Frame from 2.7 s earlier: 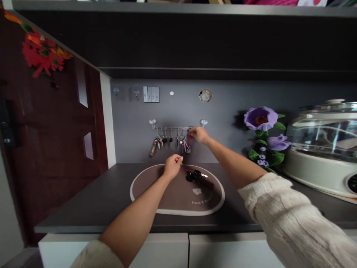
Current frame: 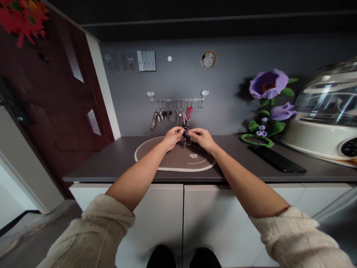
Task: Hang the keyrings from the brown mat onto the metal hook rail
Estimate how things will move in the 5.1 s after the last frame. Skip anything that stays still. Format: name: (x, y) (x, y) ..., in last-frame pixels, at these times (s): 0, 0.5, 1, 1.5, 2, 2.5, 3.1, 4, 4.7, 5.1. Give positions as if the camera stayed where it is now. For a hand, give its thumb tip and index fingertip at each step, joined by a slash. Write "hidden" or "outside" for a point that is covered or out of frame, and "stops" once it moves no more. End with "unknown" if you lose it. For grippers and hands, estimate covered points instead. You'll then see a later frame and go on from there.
black keys with dark leather fob: (187, 138) (189, 136) (190, 135) (194, 126) (199, 118) (196, 115) (194, 117) (194, 117) (194, 116) (193, 119)
left hand: (185, 130)/(184, 131) (187, 131)/(186, 131) (187, 132)/(187, 130) (186, 132)/(186, 133) (186, 133)/(186, 134) (187, 133)/(187, 134) (187, 133)/(187, 134) (186, 133)/(186, 134) (184, 133)/(185, 133) (184, 137)/(185, 137)
right hand: (189, 133)/(187, 133) (191, 130)/(190, 131) (193, 128)/(193, 129) (197, 115)/(197, 117) (200, 107)/(200, 109) (197, 105)/(197, 105) (196, 108)/(196, 108) (198, 111)/(196, 112) (197, 111)/(196, 112) (196, 118)/(195, 118)

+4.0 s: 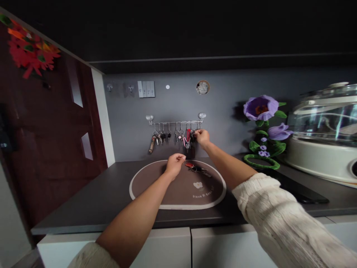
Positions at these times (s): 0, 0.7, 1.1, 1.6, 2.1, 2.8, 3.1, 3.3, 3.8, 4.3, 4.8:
left hand: (186, 157)/(186, 158) (184, 157)/(185, 157) (185, 162)/(185, 162) (186, 168)/(187, 167) (186, 169)/(187, 167) (186, 165)/(188, 164) (189, 165)/(189, 162) (190, 167)/(191, 163) (193, 166)/(194, 165) (189, 159)/(190, 160) (190, 156)/(187, 157)
right hand: (196, 133)/(194, 134) (195, 133)/(195, 134) (195, 140)/(194, 141) (195, 165)/(193, 164) (194, 168)/(193, 168) (192, 163)/(194, 166) (193, 161)/(193, 163) (193, 160)/(194, 161) (193, 162)/(193, 163) (193, 161)/(192, 162) (192, 161)/(192, 160)

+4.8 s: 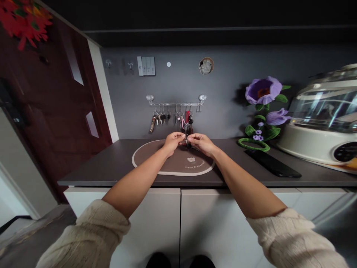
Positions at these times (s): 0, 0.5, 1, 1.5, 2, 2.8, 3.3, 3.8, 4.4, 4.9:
keyring with round black fob: (187, 142) (191, 141) (196, 132) (200, 122) (197, 118) (197, 122) stops
left hand: (187, 135)/(185, 136) (189, 136)/(188, 136) (187, 136)/(187, 138) (187, 136)/(187, 138) (187, 137)/(186, 139) (187, 137)/(186, 139) (187, 136)/(186, 138) (184, 139)/(184, 140) (184, 143)/(185, 143) (184, 144)/(185, 143)
right hand: (189, 139)/(188, 139) (193, 132)/(192, 134) (197, 122)/(197, 125) (202, 112)/(201, 113) (201, 110)/(200, 110) (199, 114)/(199, 114) (198, 115)/(198, 117) (201, 124)/(203, 122) (193, 144)/(189, 142) (193, 145)/(191, 145)

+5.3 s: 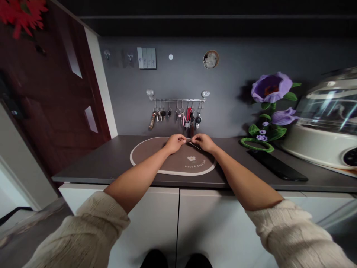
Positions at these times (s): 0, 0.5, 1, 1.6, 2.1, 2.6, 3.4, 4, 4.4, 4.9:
keyring with small red tag: (190, 141) (191, 140) (199, 132) (208, 117) (207, 111) (206, 115) (202, 114) stops
left hand: (186, 141)/(187, 141) (186, 139)/(187, 138) (186, 137)/(188, 139) (187, 137)/(188, 139) (188, 136)/(188, 139) (188, 135)/(188, 137) (181, 135)/(177, 126) (169, 159)/(154, 129) (168, 148)/(152, 122) (162, 118)/(151, 110)
right hand: (192, 141)/(192, 142) (192, 135)/(193, 136) (200, 127)/(199, 129) (207, 110)/(207, 114) (206, 108)/(206, 109) (205, 109)/(206, 112) (198, 121)/(200, 115) (186, 154)/(201, 128) (188, 147)/(199, 126) (197, 117)/(212, 110)

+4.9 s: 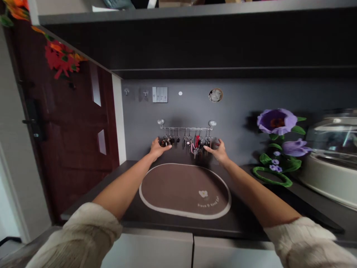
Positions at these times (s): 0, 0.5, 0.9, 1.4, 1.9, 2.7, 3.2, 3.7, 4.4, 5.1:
keyring with red strap: (197, 141) (198, 140) (199, 140) (201, 131) (201, 153) (195, 189) stops
black keys with dark leather fob: (200, 147) (201, 144) (203, 142) (203, 135) (203, 162) (197, 184) stops
keyring with round black fob: (207, 144) (206, 142) (208, 141) (210, 128) (206, 156) (196, 179) stops
keyring with small red tag: (210, 143) (209, 141) (211, 140) (214, 128) (207, 146) (194, 178) stops
keyring with long bronze fob: (160, 143) (167, 141) (167, 139) (164, 133) (161, 150) (155, 184) (155, 182) stops
bunch of silver and black keys: (171, 141) (173, 143) (175, 142) (174, 136) (172, 150) (169, 177) stops
keys with pink loop strap: (191, 147) (191, 147) (191, 147) (191, 147) (191, 147) (189, 143) (191, 135) (188, 151) (183, 177) (183, 177)
left hand: (171, 146)/(160, 138) (179, 139)/(170, 139) (177, 136)/(173, 138) (174, 132)/(174, 131) unknown
right hand: (205, 147)/(218, 139) (194, 142)/(211, 138) (200, 139)/(209, 137) (204, 128)/(214, 126) (197, 149)/(199, 147) (183, 144)/(193, 144) (189, 133)/(189, 134) unknown

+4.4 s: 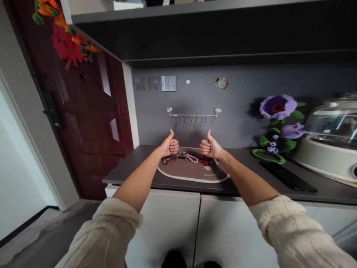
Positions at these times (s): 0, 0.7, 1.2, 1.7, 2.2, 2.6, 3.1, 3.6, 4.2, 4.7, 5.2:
keyring with long bronze fob: (168, 159) (168, 159) (168, 159) (169, 158) (170, 156) (171, 155) (172, 153) (173, 149) (169, 129) (167, 131) (168, 132)
left hand: (171, 130)/(170, 144) (173, 136)/(172, 141) (173, 147)/(174, 147) (174, 150)/(175, 150) (175, 148)/(176, 149) (177, 145)/(177, 146) (176, 143)/(176, 143) (172, 138)/(173, 141) (166, 138)/(167, 142) stops
right hand: (210, 130)/(209, 144) (189, 135)/(188, 140) (180, 147)/(179, 148) (179, 152)/(180, 152) (179, 146)/(178, 147) (179, 142)/(179, 144) (177, 143)/(178, 143) (179, 138)/(180, 139) (175, 122)/(176, 120) (174, 125)/(174, 123) (173, 124)/(173, 123)

